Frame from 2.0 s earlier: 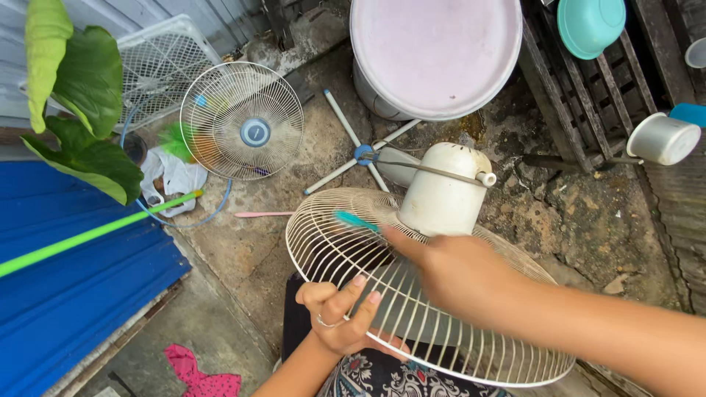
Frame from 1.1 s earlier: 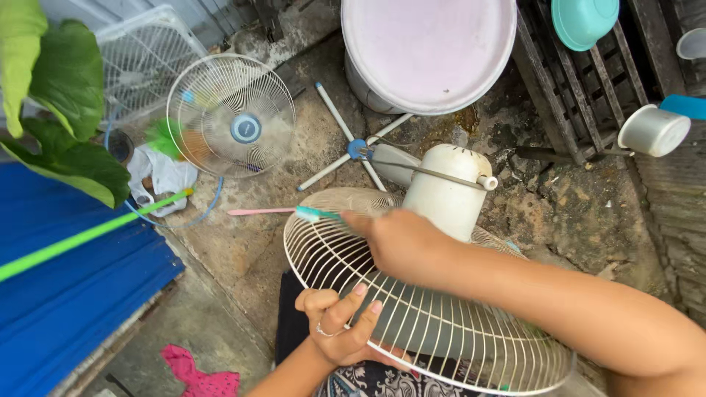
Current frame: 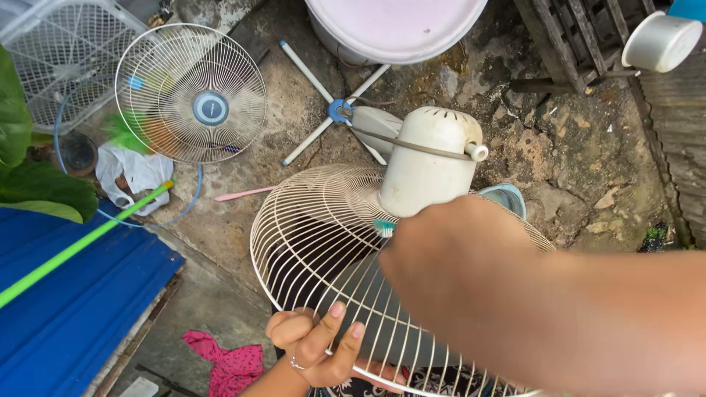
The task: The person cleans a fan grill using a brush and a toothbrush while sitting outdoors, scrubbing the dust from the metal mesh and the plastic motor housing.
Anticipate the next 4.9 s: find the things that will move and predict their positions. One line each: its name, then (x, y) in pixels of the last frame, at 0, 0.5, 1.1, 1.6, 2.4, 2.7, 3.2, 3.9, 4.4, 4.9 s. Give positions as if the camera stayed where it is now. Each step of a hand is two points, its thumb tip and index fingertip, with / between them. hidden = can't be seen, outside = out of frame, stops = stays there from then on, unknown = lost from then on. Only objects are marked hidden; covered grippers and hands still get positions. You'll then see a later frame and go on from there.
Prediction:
teal toothbrush: (385, 227) (453, 220) (331, 220) (359, 219) (375, 212) (495, 220) (462, 173) (580, 256) (556, 235) (527, 222)
white standing fan with rear wire grill: (381, 259) (422, 262) (422, 263) (413, 261) (404, 262) (431, 241) (434, 220) (434, 216) (433, 222) (449, 225)
left hand: (379, 355)/(361, 327) (408, 382)/(370, 322) (418, 369)/(374, 314) (421, 373)/(377, 312) (425, 372)/(378, 313) (417, 360)/(371, 289) (487, 332)/(491, 289) (470, 331)/(471, 292) (451, 335)/(455, 306) (452, 336)/(459, 307)
right hand: (432, 281)/(428, 271) (504, 202)/(474, 206) (401, 253)/(368, 220) (418, 257)/(391, 224) (417, 228)/(427, 231) (575, 247)/(531, 213) (492, 193)/(494, 192) (631, 284)/(591, 251) (594, 257)/(564, 231) (573, 249)/(550, 227)

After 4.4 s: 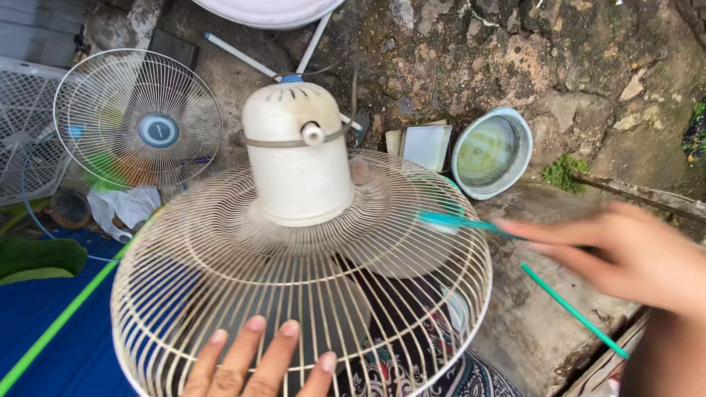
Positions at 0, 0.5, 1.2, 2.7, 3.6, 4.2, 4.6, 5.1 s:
teal toothbrush: (474, 224) (432, 216) (513, 206) (498, 232) (514, 232) (408, 216) (433, 231) (415, 229)
white standing fan with rear wire grill: (303, 251) (317, 255) (337, 284) (318, 278) (321, 271) (327, 275) (326, 280) (338, 273)
left hand: (319, 387)/(323, 353) (311, 395)/(320, 360) (437, 348)/(467, 288) (471, 346)/(474, 298) (475, 353)/(481, 303) (458, 387)/(469, 337) outside/(422, 377) outside/(423, 391)
right hand: (521, 246)/(484, 216) (494, 240)/(463, 218) (571, 235)/(537, 220) (534, 243)/(509, 229) (561, 249)/(534, 227) (458, 235)/(437, 220) (495, 261)/(473, 235) (500, 270)/(473, 239)

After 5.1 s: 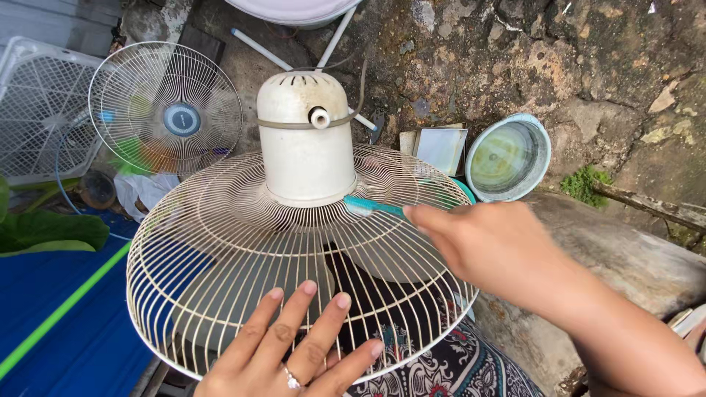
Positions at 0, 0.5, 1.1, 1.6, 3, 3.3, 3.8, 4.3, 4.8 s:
teal toothbrush: (386, 208) (425, 214) (554, 282) (484, 255) (514, 257) (440, 222) (496, 236) (515, 267) (548, 285)
white standing fan with rear wire grill: (309, 234) (311, 233) (318, 229) (316, 230) (323, 233) (320, 239) (322, 233) (320, 229) (323, 227)
left hand: (339, 358)/(371, 335) (329, 364)/(362, 339) (272, 361)/(290, 339) (402, 326)/(410, 284) (374, 338)/(397, 308) (378, 343)/(393, 312) (363, 341)/(385, 311) (366, 335)/(386, 306) (378, 340)/(393, 298)
right hand: (458, 247)/(437, 220) (470, 250)/(456, 230) (613, 294)/(580, 277) (550, 295)/(518, 266) (570, 285)/(543, 261) (489, 258)/(473, 233) (555, 274)/(529, 245) (583, 303)/(537, 266) (588, 322)/(559, 284)

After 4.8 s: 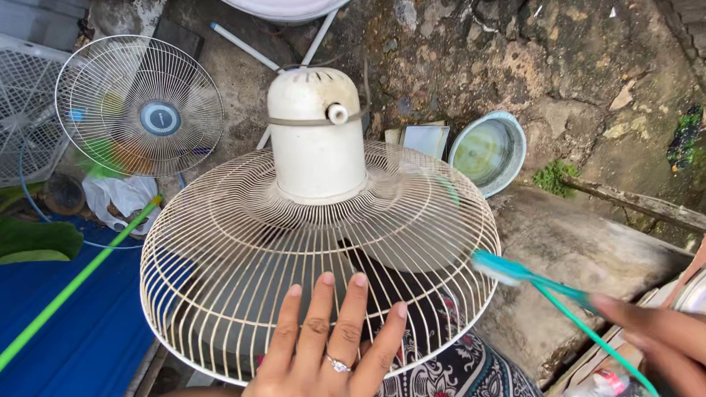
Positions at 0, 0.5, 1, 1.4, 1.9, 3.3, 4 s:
teal toothbrush: (546, 283) (532, 280) (495, 265) (524, 277) (567, 245) (499, 253) (416, 202)
left hand: (381, 345)/(395, 302) (390, 347)/(398, 300) (386, 341)/(404, 297) (386, 347)/(405, 296) (325, 371)/(313, 296) (376, 361)/(386, 315) (368, 351)/(380, 309)
right hand: (587, 320)/(557, 282) (555, 310)/(532, 279) (554, 313)/(520, 273) (585, 311)/(552, 291) (642, 283)/(608, 265) (539, 286)/(515, 259) (457, 222)/(447, 213)

